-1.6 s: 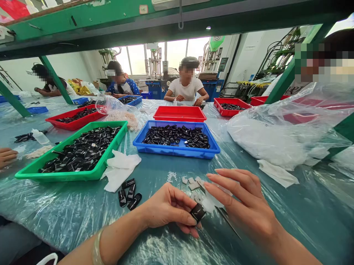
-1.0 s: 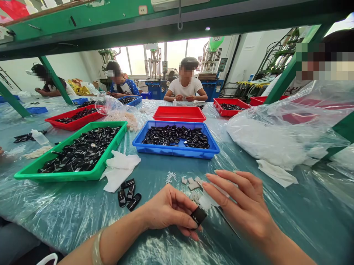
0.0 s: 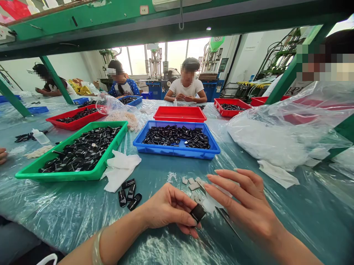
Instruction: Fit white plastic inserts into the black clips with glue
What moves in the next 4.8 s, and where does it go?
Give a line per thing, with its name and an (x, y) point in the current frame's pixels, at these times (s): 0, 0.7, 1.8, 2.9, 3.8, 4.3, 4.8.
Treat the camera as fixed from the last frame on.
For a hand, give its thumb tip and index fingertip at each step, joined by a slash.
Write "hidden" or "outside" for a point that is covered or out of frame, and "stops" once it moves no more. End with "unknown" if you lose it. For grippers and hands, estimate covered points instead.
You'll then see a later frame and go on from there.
black plastic clip: (198, 213) (197, 208) (182, 181) (193, 200) (192, 200) (178, 174) (170, 170)
translucent glue bottle: (213, 201) (212, 196) (222, 177) stops
left hand: (199, 225)/(203, 220) (201, 218)/(203, 213) (191, 187)/(186, 183) (199, 209)/(198, 202) (198, 209)/(198, 203) (185, 181)/(183, 176) (173, 166)/(173, 170)
right hand: (224, 194)/(206, 189) (221, 184)/(206, 182) (208, 211)/(206, 224) (200, 199)/(191, 194) (198, 199)/(188, 196) (195, 193)/(186, 179) (182, 182)/(176, 184)

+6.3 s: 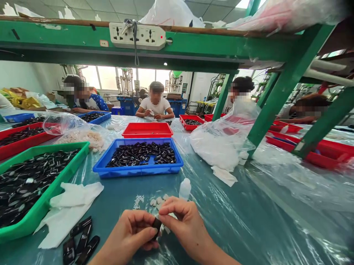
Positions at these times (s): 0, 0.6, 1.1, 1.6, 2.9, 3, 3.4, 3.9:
black plastic clip: (157, 226) (157, 226) (154, 223) (154, 222) (151, 216) (152, 216) (129, 192) hidden
small white plastic insert: (159, 217) (159, 218) (156, 216) (156, 216) (153, 203) hidden hidden hidden
left hand: (161, 227)/(160, 229) (161, 227)/(161, 228) (160, 227)/(159, 226) (159, 226)/(159, 227) (150, 206)/(156, 214) (152, 213)/(156, 214) (130, 189)/(130, 190) (41, 177)/(47, 174)
right hand: (160, 214)/(157, 217) (160, 218)/(156, 220) (159, 218)/(154, 220) (158, 218)/(154, 221) (160, 221)/(155, 198) (159, 224)/(153, 201) (157, 225)/(157, 195) (155, 226)/(154, 201)

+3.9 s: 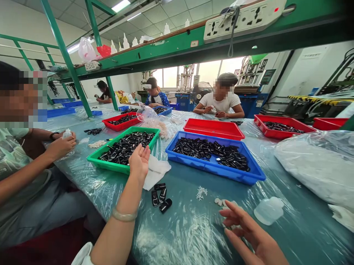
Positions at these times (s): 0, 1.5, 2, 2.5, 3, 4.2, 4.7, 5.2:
black plastic clip: (160, 186) (218, 219) (218, 219) (216, 216) (223, 227) (217, 212) (222, 227) (221, 227)
metal tweezers: hidden hidden hidden (252, 231) (262, 236) (286, 211) (288, 218) (300, 245)
left hand: (144, 145)/(146, 144) (229, 214)/(219, 213) (230, 213)/(221, 214) (232, 219)/(221, 214) (234, 230)/(230, 228) (230, 214)/(223, 213) (232, 227)/(230, 228) (231, 224)/(231, 228)
right hand: (227, 225)/(223, 200) (228, 232)/(219, 204) (231, 231)/(222, 203) (281, 258)/(262, 253) (259, 238)/(250, 235) (275, 206)/(268, 206) (259, 218)/(261, 212) (257, 232)/(259, 222)

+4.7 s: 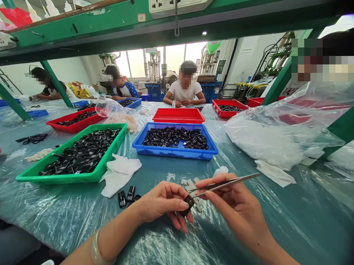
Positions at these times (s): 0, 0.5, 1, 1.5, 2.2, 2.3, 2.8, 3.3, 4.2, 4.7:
metal tweezers: (226, 183) (232, 202) (241, 183) (232, 176) (218, 179) (217, 179) (214, 180) (213, 181) (216, 180) (220, 207)
left hand: (189, 204)/(189, 205) (188, 203)/(190, 205) (187, 200)/(189, 201) (193, 210)/(195, 201) (196, 220)/(196, 202) (195, 220)/(196, 203) (195, 220)/(197, 202) (194, 221)/(196, 202) (194, 218)/(196, 202) (195, 200)/(195, 200)
right hand: (207, 190)/(209, 184) (207, 202)/(206, 195) (215, 186)/(218, 180) (214, 179)/(212, 177) (204, 182)/(206, 181) (202, 183)/(204, 182) (201, 184)/(202, 183) (201, 184)/(202, 184) (204, 183)/(204, 182) (225, 209)/(223, 217)

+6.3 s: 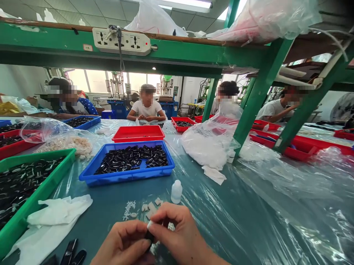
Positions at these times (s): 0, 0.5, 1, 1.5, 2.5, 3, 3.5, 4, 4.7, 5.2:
black plastic clip: (150, 236) (149, 230) (148, 227) (145, 226) (149, 231) (150, 236) (150, 237) (149, 237) (150, 240) (151, 241)
translucent glue bottle: (176, 192) (176, 192) (176, 192) (176, 192) (165, 205) (160, 213) (160, 215) (161, 217) stops
left hand: (154, 238)/(158, 237) (156, 234)/(157, 232) (153, 232)/(155, 229) (151, 227)/(152, 222) (151, 232)/(156, 229) (152, 236)/(158, 234) (152, 237)/(158, 233) (150, 238)/(158, 235) (151, 240)/(158, 238) (153, 241)/(159, 237)
right hand: (151, 226)/(151, 228) (152, 221)/(150, 230) (152, 228)/(148, 229) (172, 193)/(179, 174) (172, 200)/(158, 195) (170, 203)/(156, 201) (170, 205)/(155, 204) (170, 207)/(156, 205) (171, 213)/(157, 209) (170, 211)/(156, 207)

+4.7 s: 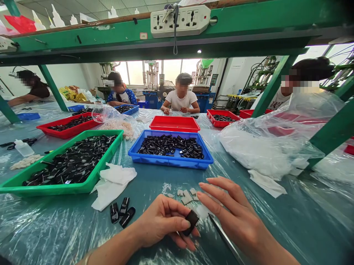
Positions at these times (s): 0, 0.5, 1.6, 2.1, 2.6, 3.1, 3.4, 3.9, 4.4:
black plastic clip: (190, 222) (191, 224) (191, 224) (192, 226) (192, 224) (186, 208) (172, 186) (167, 181) (171, 187)
translucent glue bottle: (205, 210) (204, 208) (205, 210) (204, 208) (203, 209) (207, 196) (216, 184) (217, 186) (216, 187)
left hand: (193, 224)/(198, 224) (194, 225)/(199, 224) (193, 227)/(198, 227) (195, 227)/(199, 230) (196, 227)/(199, 230) (192, 214)/(193, 210) (179, 189)/(177, 183) (173, 183)/(170, 179) (174, 188)/(175, 186)
right hand: (215, 207)/(198, 198) (214, 205)/(197, 196) (213, 204)/(198, 197) (212, 203)/(197, 195) (211, 199)/(197, 196) (215, 191)/(201, 183) (210, 185)/(211, 180) (210, 182)/(218, 169) (207, 213)/(197, 218)

